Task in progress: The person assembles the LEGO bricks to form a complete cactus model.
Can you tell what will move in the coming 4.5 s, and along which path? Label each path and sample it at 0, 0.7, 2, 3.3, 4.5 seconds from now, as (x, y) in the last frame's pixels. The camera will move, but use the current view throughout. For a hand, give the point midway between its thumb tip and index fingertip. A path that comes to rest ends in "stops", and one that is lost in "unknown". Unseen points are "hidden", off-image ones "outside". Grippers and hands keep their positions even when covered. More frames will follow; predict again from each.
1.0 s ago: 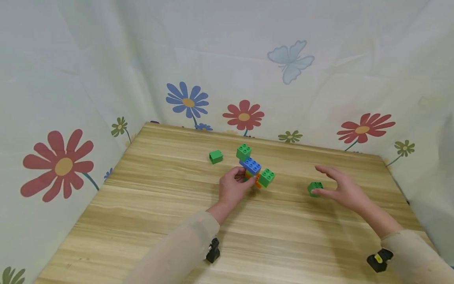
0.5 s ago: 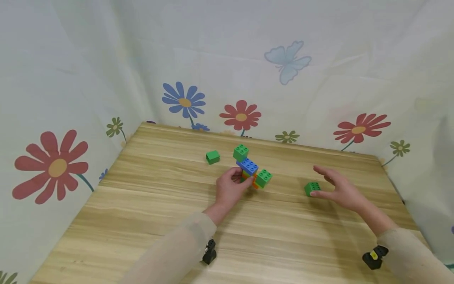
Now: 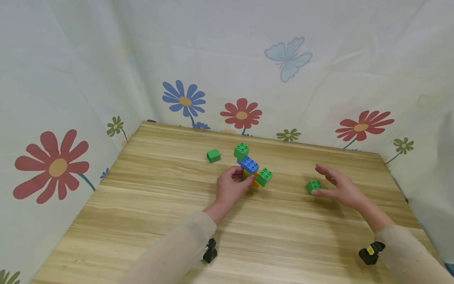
green square LEGO brick: (314, 187) (314, 187) (314, 189) (298, 173) (264, 158)
right hand: (307, 177) (308, 184) (308, 186) (294, 170) (261, 156)

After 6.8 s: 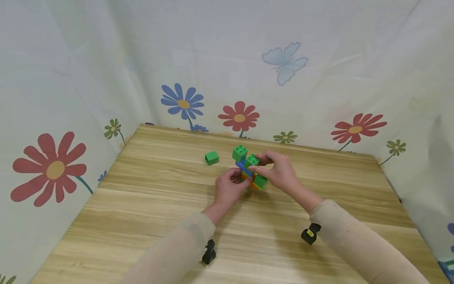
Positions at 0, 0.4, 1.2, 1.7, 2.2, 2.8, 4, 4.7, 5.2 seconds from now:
left hand: (244, 174) (243, 175) (244, 174) (244, 175) (244, 175) (235, 174) (214, 154) (210, 155) (209, 157)
right hand: (248, 165) (248, 165) (250, 163) (258, 166) (259, 176) stops

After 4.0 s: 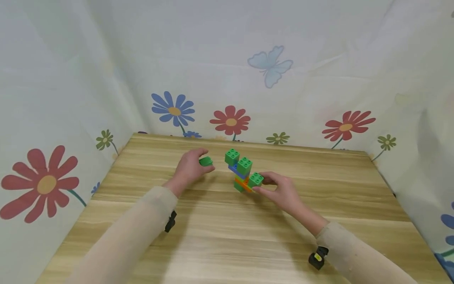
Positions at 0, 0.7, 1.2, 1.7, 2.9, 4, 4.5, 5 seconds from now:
green square LEGO brick: (206, 163) (206, 162) (205, 163) (203, 173) (197, 179) (208, 181) (212, 183) (207, 184)
left hand: (207, 159) (204, 160) (203, 162) (201, 171) (198, 177) (206, 178) (208, 181) (202, 183)

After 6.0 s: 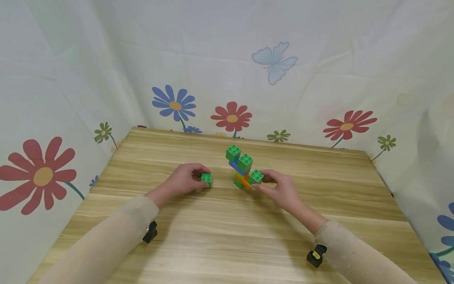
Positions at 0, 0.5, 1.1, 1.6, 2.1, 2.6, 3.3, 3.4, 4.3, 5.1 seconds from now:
green square LEGO brick: (206, 180) (211, 170) (231, 156) (243, 150) (246, 151) stops
left hand: (206, 179) (211, 170) (230, 156) (241, 149) (245, 151) (246, 152) (247, 154) (247, 155) (244, 153) (230, 151)

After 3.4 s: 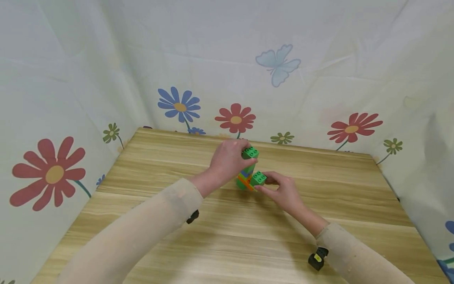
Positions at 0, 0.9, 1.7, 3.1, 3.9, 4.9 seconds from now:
left hand: (250, 156) (246, 155) (233, 153) (228, 155) (229, 153) (225, 159)
right hand: (252, 181) (253, 180) (252, 180) (258, 178) (262, 171) (258, 170)

